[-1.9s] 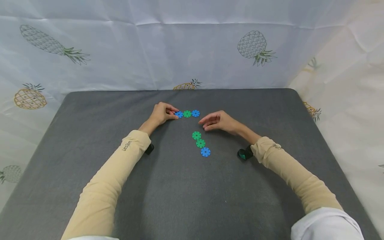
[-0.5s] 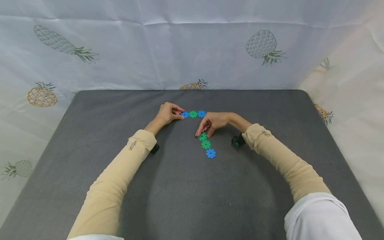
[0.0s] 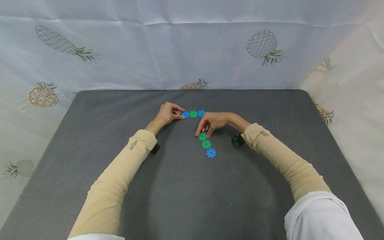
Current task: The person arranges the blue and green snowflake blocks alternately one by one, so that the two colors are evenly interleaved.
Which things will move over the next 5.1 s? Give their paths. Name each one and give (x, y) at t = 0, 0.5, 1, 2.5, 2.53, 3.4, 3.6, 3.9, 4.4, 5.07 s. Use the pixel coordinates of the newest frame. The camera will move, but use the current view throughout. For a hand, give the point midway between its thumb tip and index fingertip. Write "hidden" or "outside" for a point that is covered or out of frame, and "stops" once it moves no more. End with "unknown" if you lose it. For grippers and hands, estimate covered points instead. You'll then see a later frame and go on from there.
green snowflake block: (203, 137) (202, 136) (203, 135) (210, 124) (211, 124) (217, 115) (216, 114) (218, 112) stops
right hand: (201, 138) (201, 137) (202, 136) (210, 125) (210, 124) (216, 114) (216, 113) (218, 111) stops

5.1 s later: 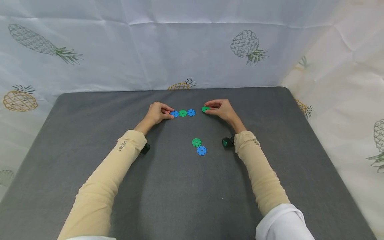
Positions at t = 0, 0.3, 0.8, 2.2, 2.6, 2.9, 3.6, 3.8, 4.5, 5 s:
green snowflake block: (206, 109) (204, 109) (201, 109) stops
right hand: (206, 108) (203, 107) (200, 108) (200, 111) (201, 111) (201, 111) (201, 109) (202, 110) (205, 126) (207, 139)

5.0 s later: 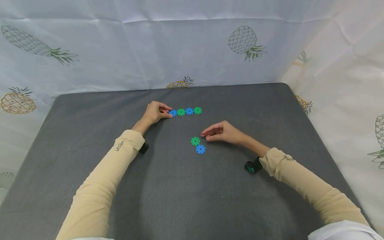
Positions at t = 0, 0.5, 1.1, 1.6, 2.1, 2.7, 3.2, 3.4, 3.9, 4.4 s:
blue snowflake block: (200, 149) (200, 149) (200, 150) (200, 153) (200, 157) stops
right hand: (205, 138) (203, 146) (197, 148) (197, 150) (200, 154) (202, 156) (201, 157) stops

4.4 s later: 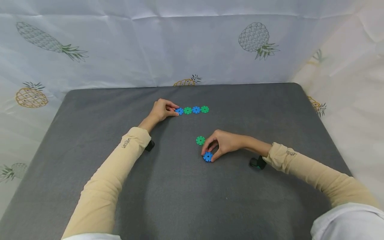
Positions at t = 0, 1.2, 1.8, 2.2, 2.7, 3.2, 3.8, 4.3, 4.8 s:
blue snowflake block: (208, 157) (216, 132) (220, 123) (221, 117) (218, 105) (216, 108) stops
right hand: (207, 160) (215, 133) (220, 124) (221, 116) (218, 105) (216, 108) (214, 108) (219, 109) (217, 109)

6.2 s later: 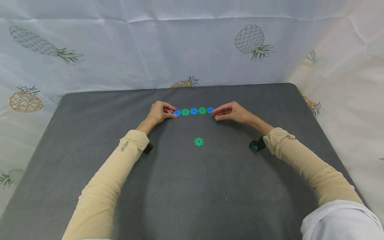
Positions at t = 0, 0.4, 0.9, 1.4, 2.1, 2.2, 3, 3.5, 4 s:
green snowflake block: (199, 141) (199, 141) (199, 141) (200, 144) (199, 144) (198, 144) (199, 136) (207, 130) (218, 124)
right hand: (215, 116) (208, 125) (198, 137) (199, 143) (197, 147) (197, 147) (198, 138) (208, 132) (219, 126)

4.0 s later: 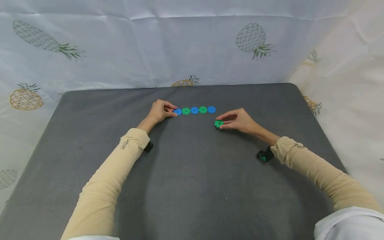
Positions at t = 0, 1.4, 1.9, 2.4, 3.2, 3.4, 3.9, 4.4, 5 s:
green snowflake block: (219, 123) (226, 110) (222, 109) stops
right hand: (220, 124) (226, 110) (223, 109) (221, 107) (221, 109) (221, 109) (224, 110) (224, 108) (234, 108)

